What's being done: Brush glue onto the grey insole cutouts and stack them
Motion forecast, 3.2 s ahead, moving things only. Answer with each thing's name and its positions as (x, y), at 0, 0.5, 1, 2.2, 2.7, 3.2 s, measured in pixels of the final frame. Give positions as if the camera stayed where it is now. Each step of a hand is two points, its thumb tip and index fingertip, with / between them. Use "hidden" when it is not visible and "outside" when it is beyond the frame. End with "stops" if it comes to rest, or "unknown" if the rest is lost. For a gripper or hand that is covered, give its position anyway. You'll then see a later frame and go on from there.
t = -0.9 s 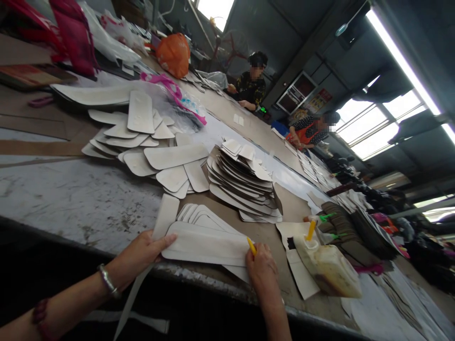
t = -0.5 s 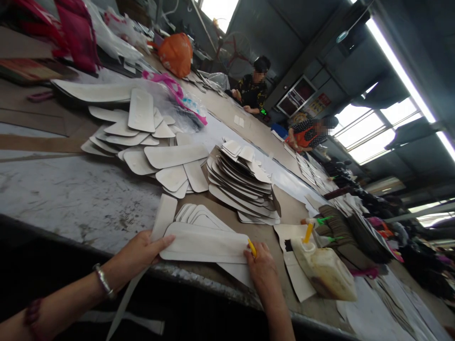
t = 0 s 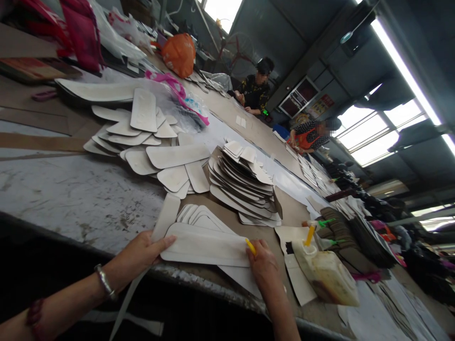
grey insole cutout: (206, 245) (210, 248) (210, 248) (211, 251) (210, 252) (210, 254)
small yellow hand tool: (250, 246) (257, 251) (269, 256) (289, 267) (278, 268) (274, 270)
right hand: (254, 250)/(248, 247) (256, 253)/(254, 254) (264, 253)/(263, 248) (274, 258)/(270, 263) (267, 259)/(267, 259) (263, 262)/(264, 262)

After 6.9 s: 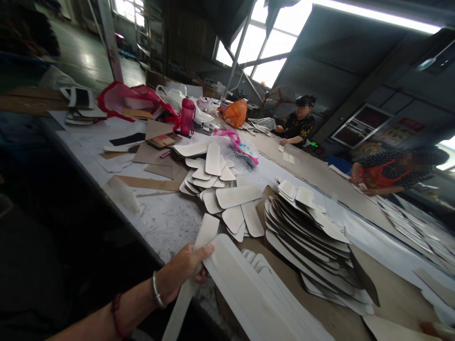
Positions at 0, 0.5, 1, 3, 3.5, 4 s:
grey insole cutout: (245, 296) (248, 313) (248, 314) outside (267, 340) (266, 311)
long pale grey strip: (199, 248) (208, 257) (216, 274) (187, 330) (184, 303) (209, 277)
left hand: (219, 244)/(216, 260) (226, 261)/(217, 287) (232, 284)/(220, 332) (225, 285)/(214, 315) (223, 287)/(218, 287) (238, 280)/(235, 286)

